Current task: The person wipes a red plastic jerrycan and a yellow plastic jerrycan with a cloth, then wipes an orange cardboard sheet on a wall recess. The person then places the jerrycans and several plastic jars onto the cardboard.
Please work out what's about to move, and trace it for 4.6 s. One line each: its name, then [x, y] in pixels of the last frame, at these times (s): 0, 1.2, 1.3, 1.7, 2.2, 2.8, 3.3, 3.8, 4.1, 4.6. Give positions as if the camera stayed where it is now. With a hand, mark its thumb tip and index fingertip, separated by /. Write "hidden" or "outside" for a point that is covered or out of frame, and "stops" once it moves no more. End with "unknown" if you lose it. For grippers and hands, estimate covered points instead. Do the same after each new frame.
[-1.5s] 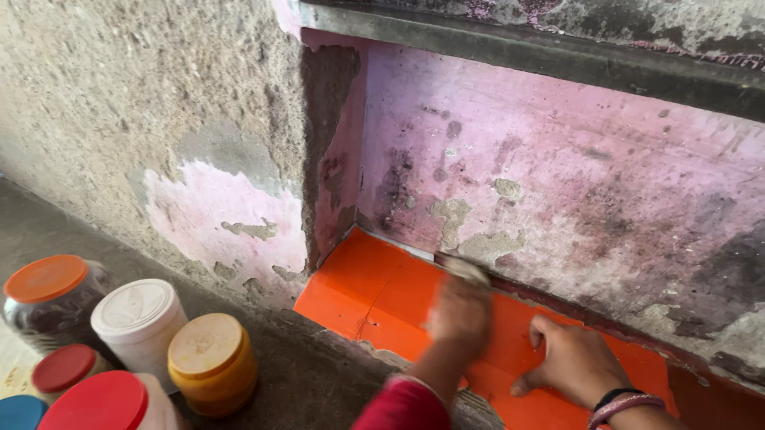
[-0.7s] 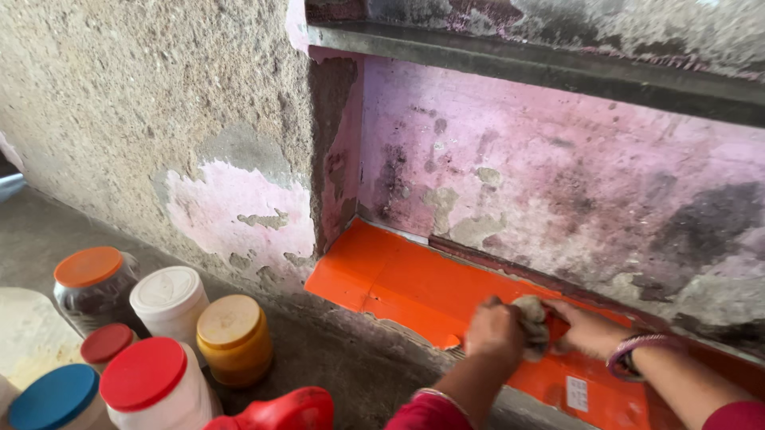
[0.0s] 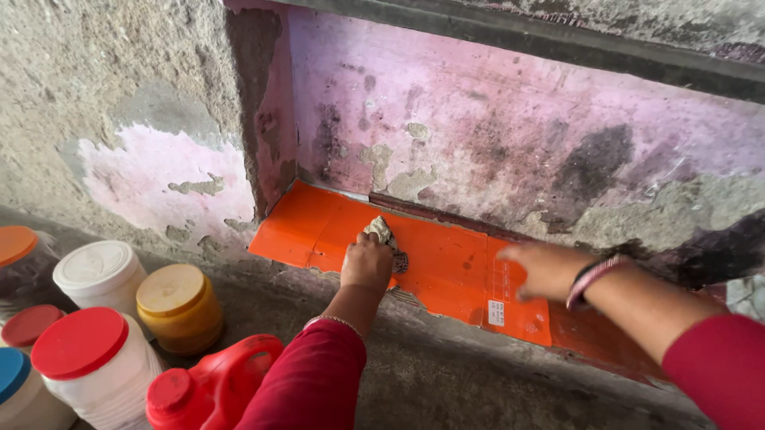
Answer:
dirty patterned cloth: [384, 239] [365, 192] [387, 199] [491, 236] [539, 273] [520, 277] [488, 275] [466, 261] [527, 237] [509, 261]
left hand: [381, 259]/[379, 258] [380, 223]/[365, 201] [405, 232]/[397, 214] [471, 233]/[476, 230] [518, 308]/[516, 267] [497, 288]/[490, 279] [461, 232]/[467, 222] [506, 269]/[501, 253] [515, 247]/[520, 236] [551, 252]/[544, 227]
right hand: [521, 300]/[501, 253] [528, 303]/[528, 275] [526, 304]/[528, 277] [537, 300]/[535, 278] [553, 312]/[545, 289] [541, 324]/[541, 288] [530, 315]/[531, 289] [615, 333]/[641, 286] [632, 349]/[649, 302] [627, 347]/[643, 298]

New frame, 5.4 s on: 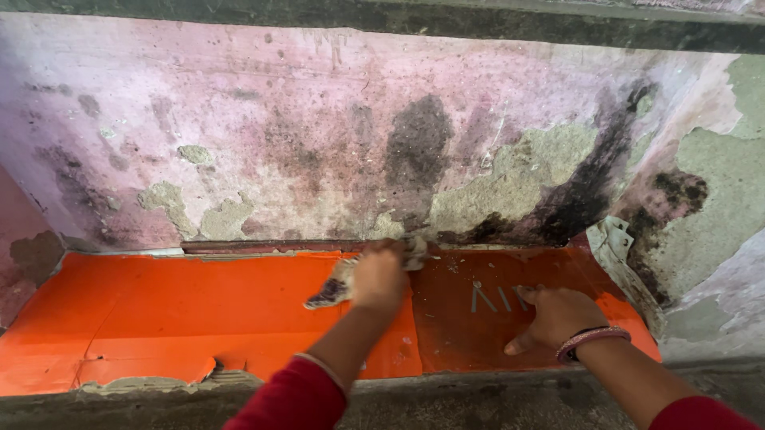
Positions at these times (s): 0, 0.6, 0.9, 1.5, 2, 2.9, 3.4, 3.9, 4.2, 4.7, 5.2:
dirty patterned cloth: [347, 277] [436, 282] [541, 357] [490, 374] [493, 359] [458, 249] [585, 371] [521, 327] [519, 313] [488, 304] [448, 282]
left hand: [393, 271]/[397, 252] [489, 280]/[502, 267] [525, 339]/[548, 338] [469, 385]/[483, 358] [465, 378]/[473, 362] [449, 265]/[446, 263] [562, 366]/[557, 361] [501, 362]/[493, 340] [510, 301]/[502, 271] [413, 297]/[415, 281] [414, 303]/[413, 291]
right hand: [513, 358]/[523, 288] [526, 357]/[530, 296] [574, 322]/[542, 270] [544, 339]/[535, 279] [552, 346]/[530, 282] [549, 349]/[534, 280] [573, 261]/[561, 277] [542, 298]/[533, 289] [517, 293]/[506, 268] [488, 331]/[477, 318] [452, 302]/[441, 283]

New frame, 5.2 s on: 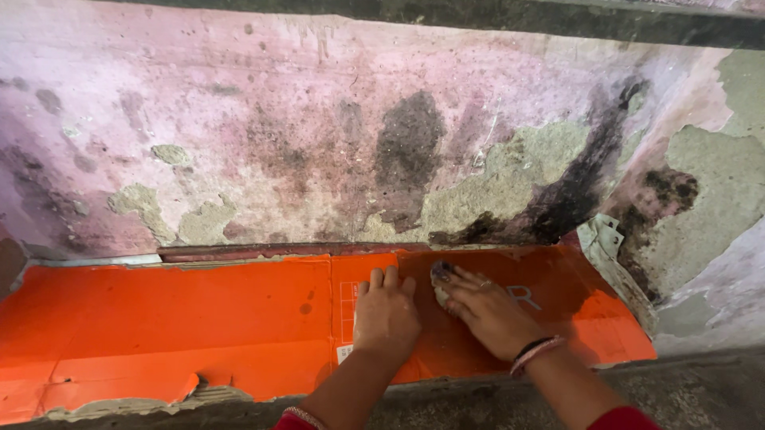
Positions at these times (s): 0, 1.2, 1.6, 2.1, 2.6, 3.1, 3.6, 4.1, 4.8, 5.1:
dirty patterned cloth: [443, 282] [480, 265] [538, 245] [528, 269] [517, 298] [537, 249] [623, 272] [510, 363] [404, 277] [488, 290]
left hand: [409, 305]/[407, 291] [413, 307]/[410, 286] [414, 305]/[412, 285] [415, 303]/[413, 283] [504, 329]/[506, 300] [538, 279]/[536, 282] [598, 265]/[621, 260] [484, 357]/[487, 349] [393, 281]/[400, 267] [481, 301]/[480, 292]
right hand: [449, 303]/[436, 282] [491, 284]/[487, 270] [530, 271]/[528, 254] [613, 324]/[630, 316] [535, 294]/[536, 263] [551, 329]/[562, 296] [559, 328]/[566, 298] [549, 330]/[558, 294] [502, 348]/[513, 278] [524, 339]/[521, 285]

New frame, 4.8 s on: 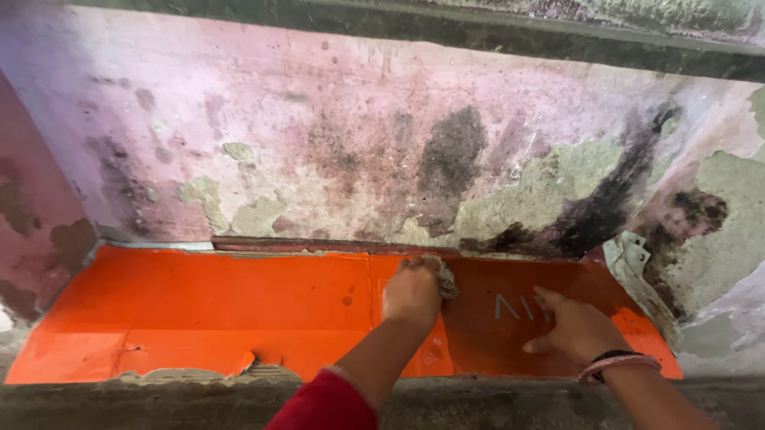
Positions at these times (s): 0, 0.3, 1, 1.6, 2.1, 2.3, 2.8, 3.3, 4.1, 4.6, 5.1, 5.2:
dirty patterned cloth: [440, 276] [518, 296] [471, 357] [340, 415] stops
yellow plastic jerrycan: hidden hidden hidden hidden hidden hidden hidden hidden hidden hidden [285, 371] [414, 348]
left hand: [427, 280]/[434, 268] [509, 305]/[508, 297] [437, 386]/[441, 365] [248, 402]/[256, 398] outside unknown
right hand: [529, 350]/[540, 286] [549, 345]/[547, 293] [429, 314]/[420, 339] [290, 372]/[277, 353] outside unknown

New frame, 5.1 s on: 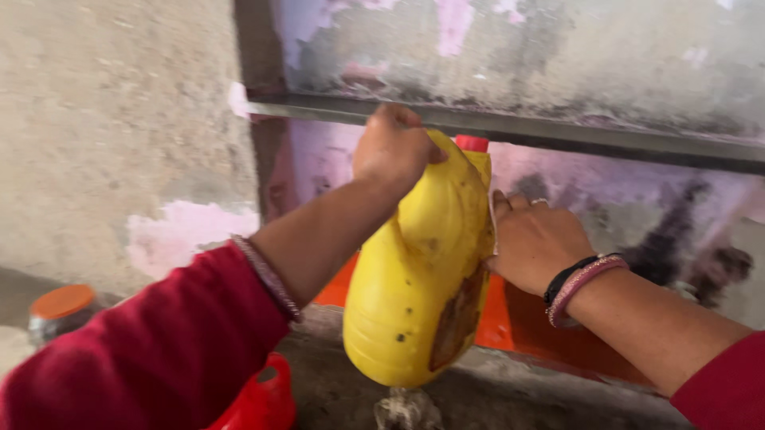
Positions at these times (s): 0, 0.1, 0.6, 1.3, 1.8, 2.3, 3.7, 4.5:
yellow plastic jerrycan: [421, 263] [469, 279] [588, 283] [610, 286] [702, 280] [719, 296] hidden hidden
red plastic jerrycan: [261, 400] [261, 400] [261, 400] [261, 400] [261, 400] [261, 400] [261, 400] outside
left hand: [440, 154]/[412, 124] [492, 171]/[461, 144] [621, 203]/[583, 180] [628, 310]/[606, 274] outside/[735, 282] outside [263, 309]/[272, 302] [254, 385]/[258, 375]
right hand: [487, 262]/[500, 196] [532, 267]/[551, 201] [659, 325]/[685, 257] [682, 362]/[695, 313] [699, 355]/[746, 340] [712, 394]/[702, 380] [291, 353]/[290, 293] [267, 401]/[267, 368]

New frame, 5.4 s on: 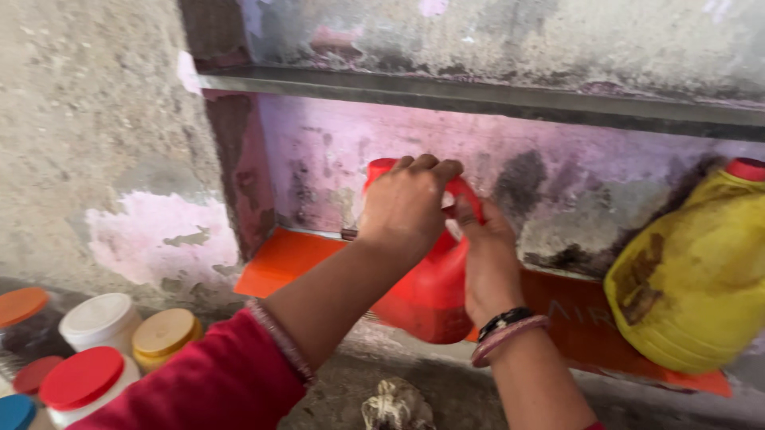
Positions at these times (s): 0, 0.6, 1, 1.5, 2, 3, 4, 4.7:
red plastic jerrycan: [424, 263] [583, 268] [620, 270] [632, 266] [619, 253] [507, 286] hidden hidden
white ribbed jar with red lid: [87, 388] [87, 388] [87, 388] [87, 388] [87, 388] [87, 388] [87, 388] outside
left hand: [440, 206]/[455, 169] [546, 247]/[573, 192] [580, 276]/[595, 228] [597, 308]/[607, 254] [609, 316]/[603, 275] [229, 306]/[234, 267] outside/[93, 345] outside/[93, 375]
right hand: [465, 201]/[452, 199] [607, 220]/[601, 221] [655, 245]/[653, 246] [666, 252]/[669, 249] [600, 232]/[663, 207] [218, 299]/[228, 248] [109, 415]/[129, 341] outside/[170, 386]

